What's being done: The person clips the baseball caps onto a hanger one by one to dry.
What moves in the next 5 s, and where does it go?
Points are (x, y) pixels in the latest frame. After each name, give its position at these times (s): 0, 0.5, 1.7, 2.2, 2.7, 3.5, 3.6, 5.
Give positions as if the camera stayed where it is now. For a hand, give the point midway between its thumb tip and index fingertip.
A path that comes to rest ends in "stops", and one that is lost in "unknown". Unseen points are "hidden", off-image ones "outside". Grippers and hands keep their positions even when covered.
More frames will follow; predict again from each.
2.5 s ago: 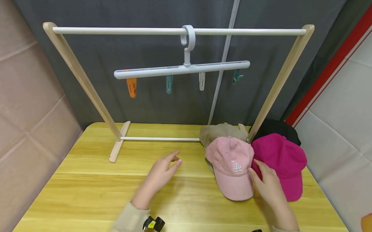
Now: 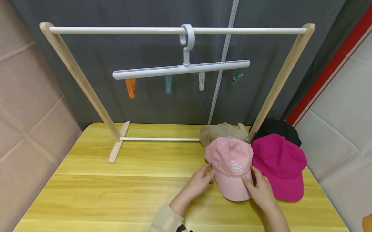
light pink LA baseball cap: (230, 166) (229, 166) (227, 166) (225, 162) (220, 159) (213, 155) (212, 155) (203, 149)
left hand: (212, 168) (214, 170) (210, 169) (206, 164) (202, 162) (197, 161) (196, 161) (185, 156)
right hand: (248, 173) (247, 173) (243, 171) (241, 169) (237, 166) (230, 162) (229, 162) (222, 155)

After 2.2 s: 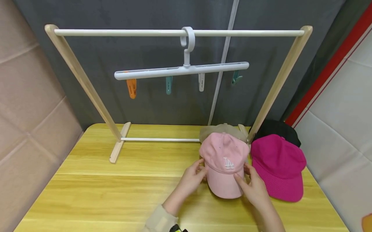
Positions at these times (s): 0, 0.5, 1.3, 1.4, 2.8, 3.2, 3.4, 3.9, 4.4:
light pink LA baseball cap: (224, 162) (220, 159) (213, 155) (212, 155) (203, 149) (202, 149) (201, 147) (198, 145) (197, 143)
left hand: (206, 164) (202, 162) (197, 161) (196, 161) (186, 156) (184, 155) (182, 154) (180, 151) (178, 148)
right hand: (241, 169) (236, 166) (230, 162) (229, 162) (221, 155) (221, 154) (221, 153) (218, 151) (217, 149)

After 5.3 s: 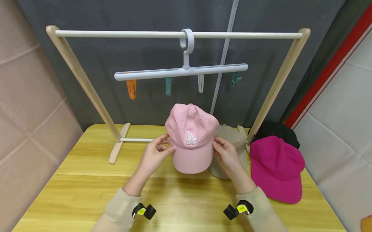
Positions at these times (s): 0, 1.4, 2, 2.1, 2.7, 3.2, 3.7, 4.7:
left hand: (172, 141) (169, 137) (167, 133) (166, 132) (162, 123) (160, 110) (162, 100) (166, 86)
right hand: (212, 141) (207, 134) stops

